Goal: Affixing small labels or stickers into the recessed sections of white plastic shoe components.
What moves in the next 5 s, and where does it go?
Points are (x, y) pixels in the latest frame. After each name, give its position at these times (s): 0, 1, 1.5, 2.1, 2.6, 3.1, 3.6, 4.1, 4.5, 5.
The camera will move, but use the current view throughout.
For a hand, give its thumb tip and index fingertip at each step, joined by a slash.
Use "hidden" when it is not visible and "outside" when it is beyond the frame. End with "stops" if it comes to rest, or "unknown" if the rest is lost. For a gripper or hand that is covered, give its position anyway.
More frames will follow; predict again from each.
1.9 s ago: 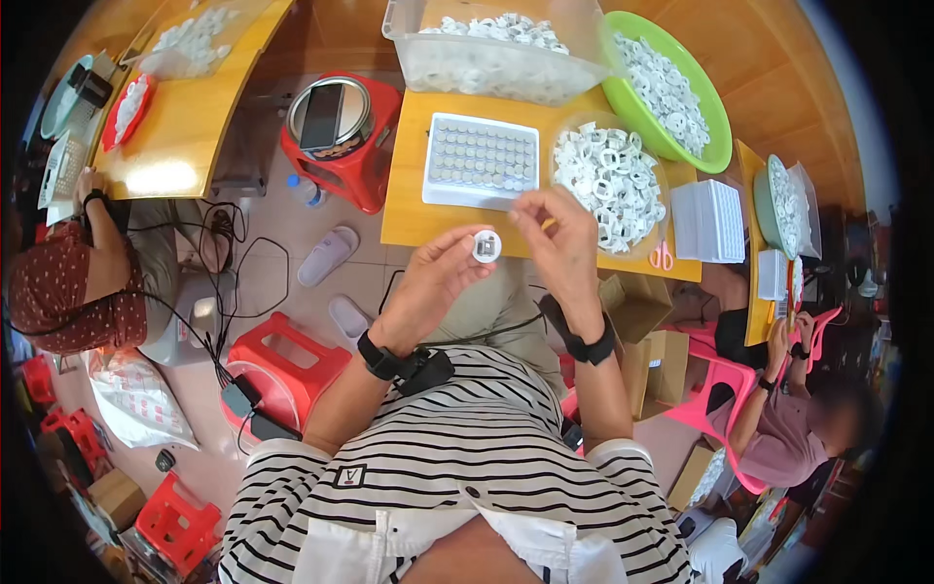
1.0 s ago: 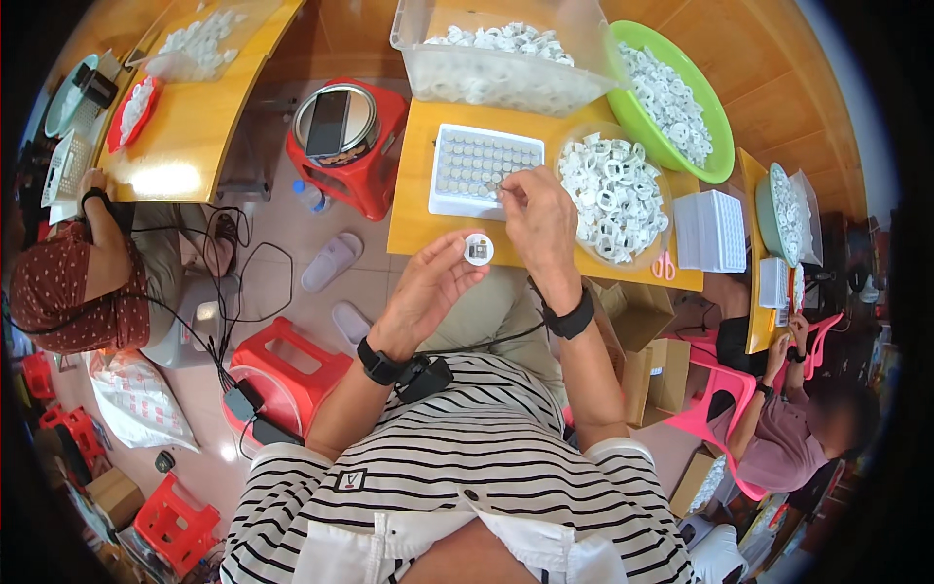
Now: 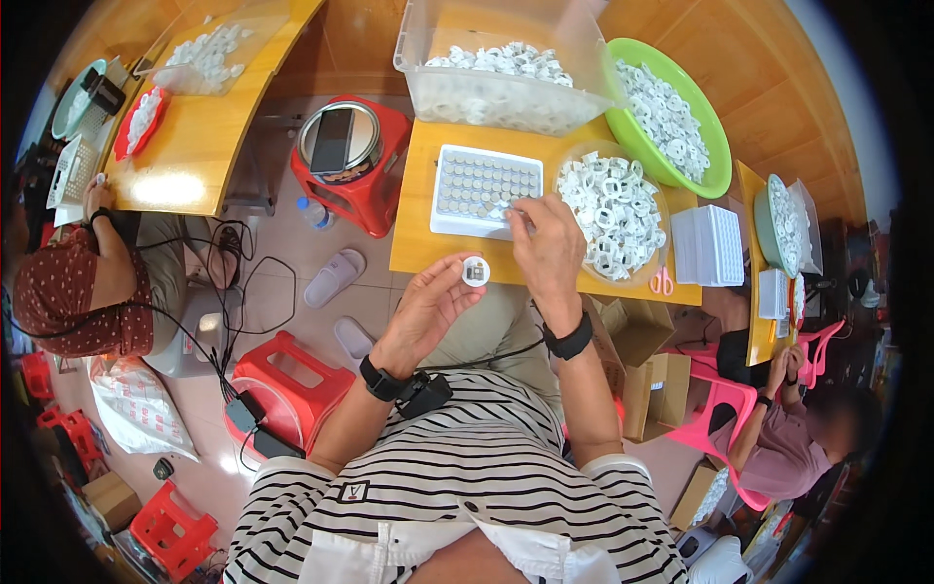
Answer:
round white plastic housing: (481, 274) (486, 277) (499, 284) (516, 295) (529, 299) (522, 295) (516, 297) (513, 293) (512, 288) (513, 295)
small white plastic cover: hidden hidden hidden hidden hidden hidden hidden (585, 235) (524, 286) (517, 297)
silver button cell: hidden (492, 277) (502, 284) (521, 296) hidden hidden hidden hidden hidden hidden
right hand: (516, 216)/(520, 210) (505, 284)/(505, 271) (516, 292)/(516, 280) (524, 298)/(529, 288) (532, 298)/(542, 283) (617, 248)/(617, 242) (589, 240)/(587, 229) (588, 239)/(585, 233) (535, 289)/(534, 281) (530, 297)/(528, 288)

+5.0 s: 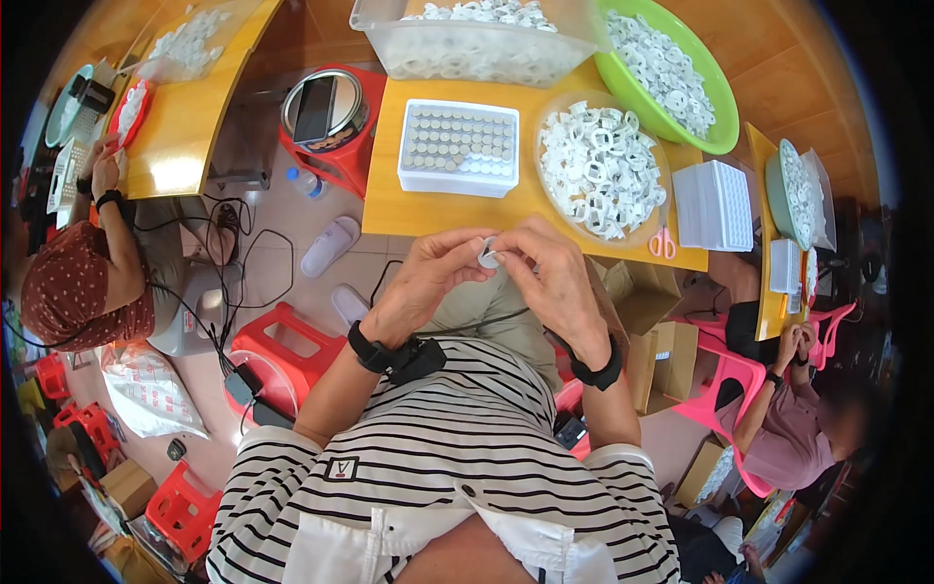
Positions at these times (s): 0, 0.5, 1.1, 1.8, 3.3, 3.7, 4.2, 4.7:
left hand: (476, 243)/(494, 235) (486, 246)/(503, 240) (493, 246)/(500, 235) (494, 256)/(500, 247) (479, 264)/(501, 242) (478, 257)/(497, 237) (479, 260)/(489, 244) (487, 261)/(501, 247)

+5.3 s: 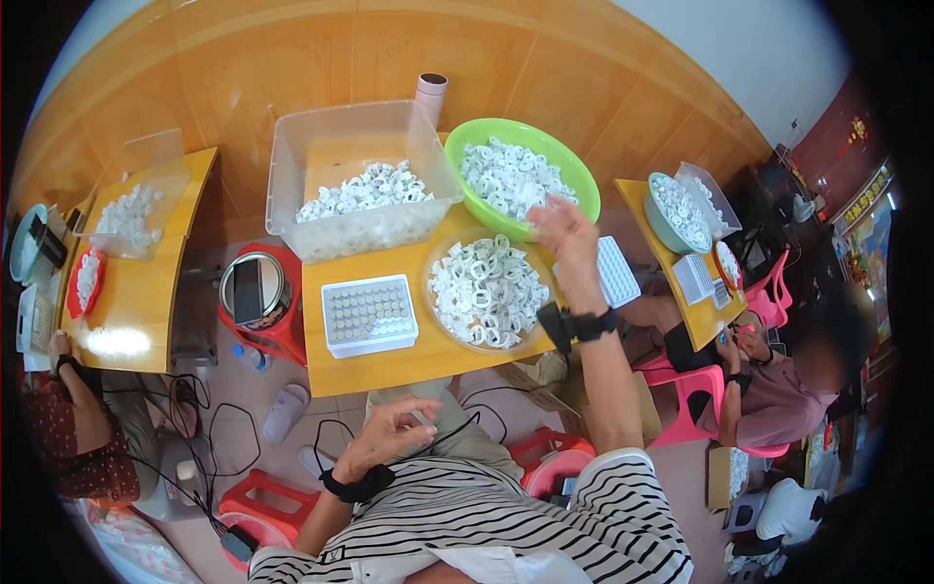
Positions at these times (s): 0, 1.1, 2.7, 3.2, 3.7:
left hand: (430, 433)/(438, 407) outside unknown

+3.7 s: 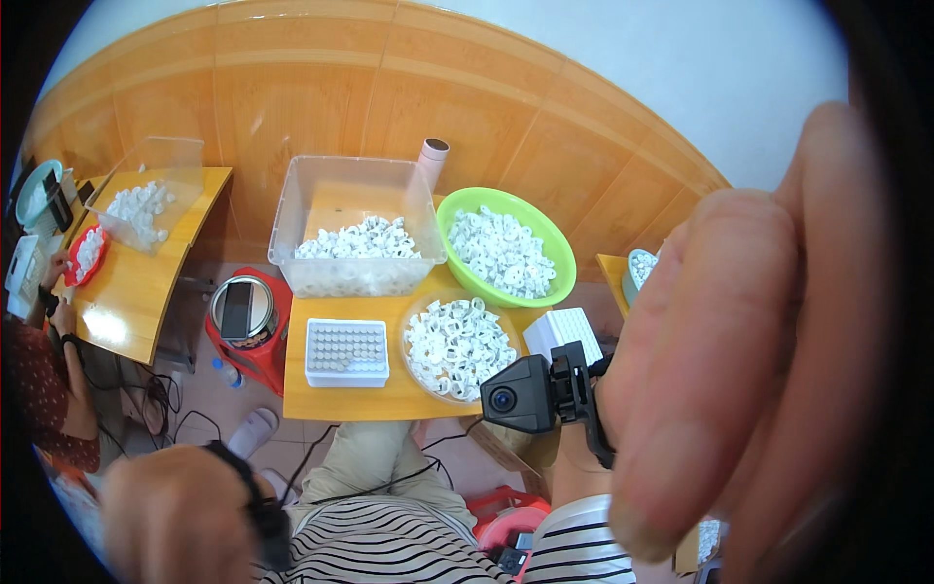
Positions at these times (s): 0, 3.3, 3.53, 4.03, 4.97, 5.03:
round white plastic housing: hidden hidden hidden (446, 382) (361, 422) (354, 418)

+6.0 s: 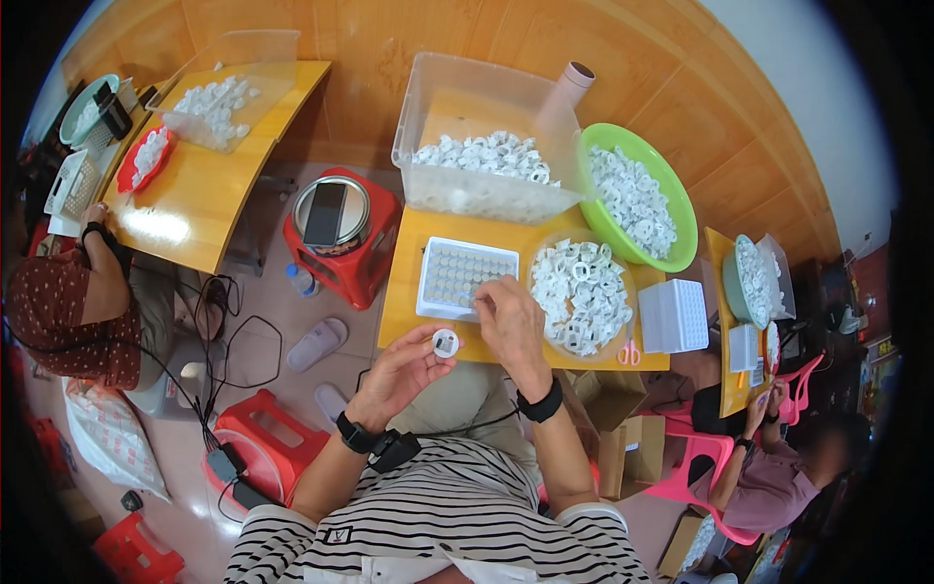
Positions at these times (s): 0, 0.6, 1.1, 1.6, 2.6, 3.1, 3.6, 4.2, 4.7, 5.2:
round white plastic housing: (445, 343) (460, 346) (468, 358) (453, 342) (456, 346) (477, 355) (513, 358) (511, 369) (504, 362) (499, 362)
left hand: (429, 341)/(448, 325) (450, 346)/(463, 325) (458, 357)/(472, 340) (439, 341)/(456, 326) (443, 344)/(457, 327) (470, 353)/(482, 337) (506, 358)/(518, 343) (503, 370)/(516, 355) (497, 364)/(510, 350) (491, 359)/(503, 348)
right hand: (482, 302)/(484, 297) (478, 347)/(477, 340) (480, 361)/(479, 356) (481, 309)/(482, 300) (471, 351)/(472, 343) (491, 359)/(494, 352) (524, 364)/(526, 357) (515, 371)/(520, 366) (511, 363)/(513, 356) (511, 367)/(512, 358)

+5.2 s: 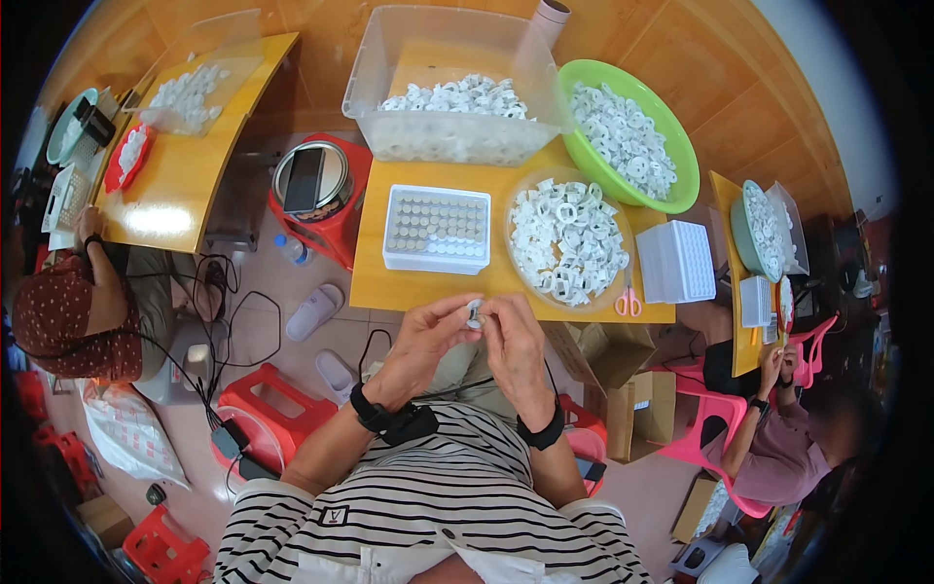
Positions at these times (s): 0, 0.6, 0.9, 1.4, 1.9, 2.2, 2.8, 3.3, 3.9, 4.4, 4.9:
round white plastic housing: (474, 314) (491, 315) (492, 310) (490, 321) (486, 327) (482, 319) (482, 316) (483, 312) (484, 313) (501, 301) (485, 324)
left hand: (465, 311)/(479, 299) (485, 317)/(497, 302) (483, 310)/(496, 297) (481, 317)/(486, 305) (480, 325)/(476, 317) (478, 321)/(477, 315) (484, 315)/(485, 304) (484, 304)/(488, 301) (487, 309)/(488, 304) (496, 317)/(502, 288) (477, 323)/(493, 316)
right hand: (488, 319)/(488, 309) (498, 315)/(505, 308) (498, 318)/(510, 303) (502, 320)/(510, 307) (495, 324)/(500, 310) (493, 321)/(499, 307) (496, 320)/(496, 309) (495, 316)/(495, 307) (494, 317)/(495, 309) (515, 310)/(514, 298) (486, 325)/(496, 308)

